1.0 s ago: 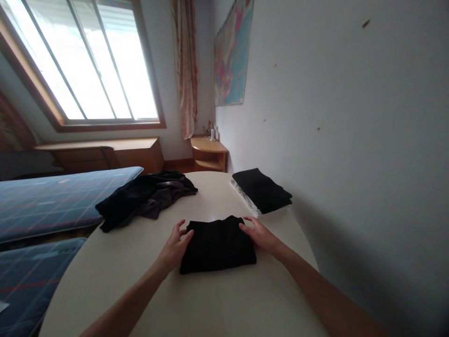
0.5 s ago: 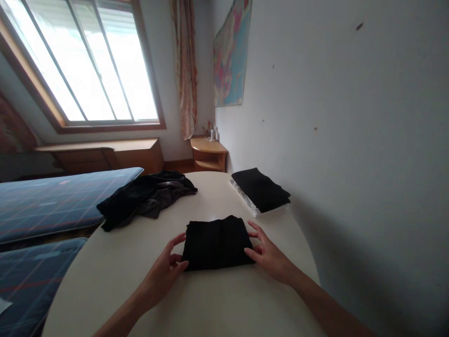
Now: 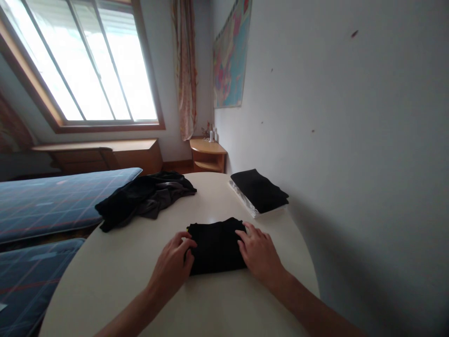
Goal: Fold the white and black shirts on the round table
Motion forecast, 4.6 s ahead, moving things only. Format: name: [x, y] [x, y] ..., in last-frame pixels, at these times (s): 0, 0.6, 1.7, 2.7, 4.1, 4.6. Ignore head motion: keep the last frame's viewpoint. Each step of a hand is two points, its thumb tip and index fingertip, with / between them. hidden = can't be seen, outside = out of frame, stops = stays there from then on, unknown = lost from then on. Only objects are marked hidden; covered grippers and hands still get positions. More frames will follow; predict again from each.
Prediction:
folded black shirt: [217, 247] [215, 247] [240, 209] [258, 190] [259, 185] [259, 185]
black Nike shirt: [129, 198] [129, 198] [129, 198] [129, 198] [134, 193] [145, 185]
left hand: [188, 251]/[198, 246] [204, 237]/[203, 223] [198, 231]/[196, 221] [197, 232]/[197, 221] [136, 202]/[129, 195] [152, 168]/[152, 167]
right hand: [239, 241]/[232, 232] [219, 237]/[223, 223] [236, 192]/[235, 190] [255, 168]/[258, 166] [223, 216]/[223, 207] [223, 215]/[223, 206]

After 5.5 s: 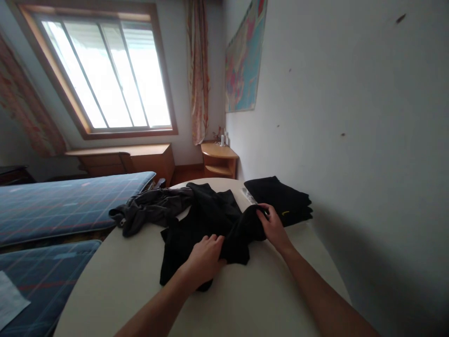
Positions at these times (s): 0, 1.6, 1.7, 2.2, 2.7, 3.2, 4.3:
black Nike shirt: [209, 227] [224, 255] [224, 255] [226, 281] [225, 251] [227, 237] [217, 221]
left hand: [223, 262]/[225, 242] [207, 222]/[204, 214] [207, 239]/[203, 218] [200, 265]/[203, 266] [198, 243]/[195, 221] [182, 207]/[181, 201] [188, 240]/[184, 236]
right hand: [258, 208]/[257, 204] [257, 209]/[253, 208] [257, 210]/[255, 205] [253, 247]/[246, 237] [246, 242]/[245, 215] [253, 217]/[251, 202] [252, 219]/[250, 219]

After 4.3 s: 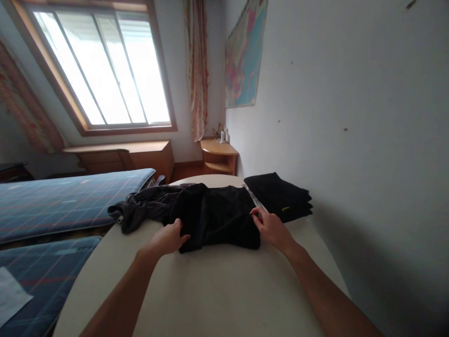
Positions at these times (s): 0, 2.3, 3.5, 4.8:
black Nike shirt: [216, 217] [213, 220] [212, 222] [207, 231]
left hand: [187, 236]/[183, 232] [180, 230]/[169, 211] [175, 241]/[169, 228] [156, 222]/[155, 211]
right hand: [252, 215]/[249, 215] [258, 225]/[258, 211] [255, 232]/[254, 203] [236, 239]/[237, 239]

